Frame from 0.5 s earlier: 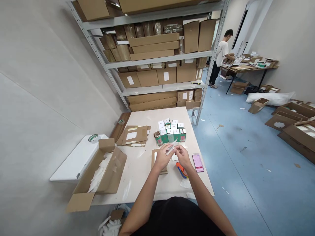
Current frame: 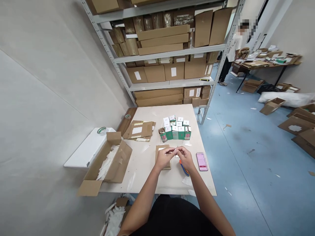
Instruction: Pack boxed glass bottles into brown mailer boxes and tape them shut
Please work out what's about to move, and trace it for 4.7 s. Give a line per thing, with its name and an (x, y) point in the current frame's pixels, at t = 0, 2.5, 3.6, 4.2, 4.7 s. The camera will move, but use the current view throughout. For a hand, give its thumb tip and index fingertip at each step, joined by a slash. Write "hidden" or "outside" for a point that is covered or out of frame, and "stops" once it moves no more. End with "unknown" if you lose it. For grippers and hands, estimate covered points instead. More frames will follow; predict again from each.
white adhesive label: (174, 150) outside (61, 216) (145, 157) (158, 151)
left hand: (176, 151)/(176, 150) outside (71, 227)/(76, 226) (140, 169)/(136, 173) (154, 159)/(151, 162)
right hand: (176, 150)/(175, 151) outside (66, 224)/(72, 227) (147, 164)/(149, 166) (161, 158)/(161, 160)

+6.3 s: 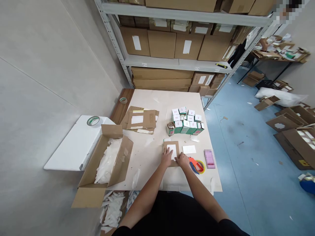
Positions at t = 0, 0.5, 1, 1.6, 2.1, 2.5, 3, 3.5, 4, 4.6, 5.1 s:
white adhesive label: (172, 151) (163, 150) hidden hidden hidden hidden hidden hidden hidden hidden hidden
small brown mailer box: (171, 153) (166, 153) (158, 156) (166, 161) (142, 198) outside outside hidden hidden hidden hidden
left hand: (172, 160)/(173, 151) (167, 157)/(162, 150) (163, 167)/(153, 156) (164, 169)/(157, 161) (140, 215)/(129, 202) outside outside unknown
right hand: (176, 158)/(180, 156) (174, 154)/(174, 153) (164, 163)/(164, 155) (174, 166)/(172, 157) (153, 201)/(150, 188) outside outside unknown

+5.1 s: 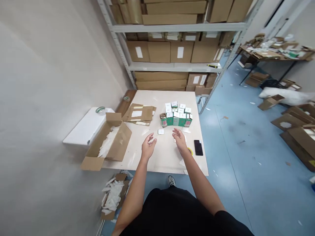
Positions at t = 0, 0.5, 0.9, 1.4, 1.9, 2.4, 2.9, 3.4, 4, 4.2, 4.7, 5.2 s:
orange and blue tape dispenser: (190, 151) (190, 151) (190, 151) (190, 151) (184, 150) (185, 152) (182, 137) (179, 136) (178, 137) (177, 136) (178, 135) (175, 133)
left hand: (155, 139)/(153, 134) (166, 134)/(167, 131) (166, 133)/(167, 131) (170, 138)/(169, 136) (175, 141)/(174, 138) (161, 144)/(159, 141) (156, 139)/(155, 135) (173, 128)/(174, 125) (176, 136)/(176, 136) (173, 132)/(173, 134) (172, 129)/(174, 133) (170, 124)/(172, 127)
right hand: (173, 134)/(173, 129) (187, 140)/(189, 137) (189, 149)/(191, 149) (191, 149)/(191, 149) (184, 153)/(184, 152) (180, 155)/(182, 152) (180, 142)/(181, 141) (179, 143)/(179, 136) (180, 143)/(179, 136) (179, 143)/(179, 134) (180, 142)/(180, 133) (177, 139)/(176, 130)

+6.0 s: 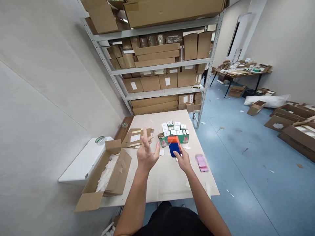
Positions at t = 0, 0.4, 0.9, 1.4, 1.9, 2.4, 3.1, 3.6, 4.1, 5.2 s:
orange and blue tape dispenser: (174, 146) (158, 147) (118, 159) (85, 165) (80, 168) stops
open green bottle carton: (162, 140) (162, 140) (162, 140) (162, 140) (162, 140) (162, 140) (162, 140) (162, 139) (163, 143) (153, 166)
glass bottle with metal lid: hidden hidden hidden hidden hidden hidden hidden (161, 137) (164, 142) (153, 164)
left hand: (159, 144)/(148, 131) (132, 151)/(128, 141) (81, 178)/(84, 170) (25, 216)/(33, 206) (40, 200)/(46, 191) (114, 157)/(117, 151) (154, 148)/(153, 139) (162, 141)/(160, 134) (162, 146)/(162, 141) (152, 170)/(151, 166)
right hand: (175, 151)/(175, 145) (158, 152)/(159, 146) (117, 164)/(119, 158) (83, 171)/(84, 168) (84, 174)/(83, 167) (135, 158)/(137, 153) (160, 145)/(162, 138) (162, 146)/(164, 140) (163, 144)/(166, 141) (153, 166)/(156, 160)

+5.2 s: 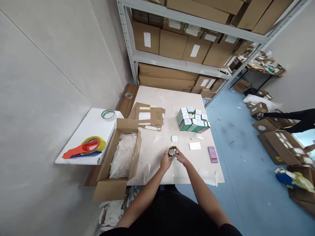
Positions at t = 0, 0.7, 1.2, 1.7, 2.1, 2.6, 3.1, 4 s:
open green bottle carton: (172, 153) (173, 156) (173, 156) (172, 157) (171, 152) (171, 155) (176, 162) (176, 162)
glass bottle with metal lid: (172, 152) (173, 156) (173, 155) (172, 156) (177, 147) (185, 141) (186, 141) (187, 137)
left hand: (172, 158)/(171, 153) (171, 162)/(172, 151) (173, 162)/(171, 150) (171, 162)/(171, 150) (169, 157)/(167, 146) (171, 158)/(167, 144) (172, 147)/(170, 137) (195, 137)/(179, 113)
right hand: (174, 155)/(174, 148) (175, 157)/(177, 154) (176, 157)/(175, 152) (171, 159)/(173, 153) (178, 146)/(181, 140) (183, 139)/(185, 131) (185, 136)/(186, 129) (183, 148)/(189, 125)

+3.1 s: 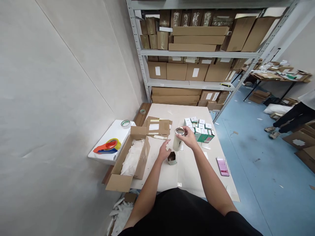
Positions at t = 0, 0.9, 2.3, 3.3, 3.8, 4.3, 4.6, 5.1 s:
glass bottle with metal lid: (178, 138) (178, 134) (178, 133) (170, 150) (171, 155) (175, 155) stops
left hand: (171, 149)/(170, 139) (182, 133)/(172, 116) (181, 130)/(168, 117) (170, 149)/(169, 139) (171, 159)/(172, 149) (174, 162)/(175, 152) (170, 159)/(168, 150) (150, 155)/(144, 149)
right hand: (177, 134)/(180, 129) (175, 144)/(183, 127) (175, 145)/(186, 128) (176, 156)/(177, 150) (174, 157)/(174, 160) unknown

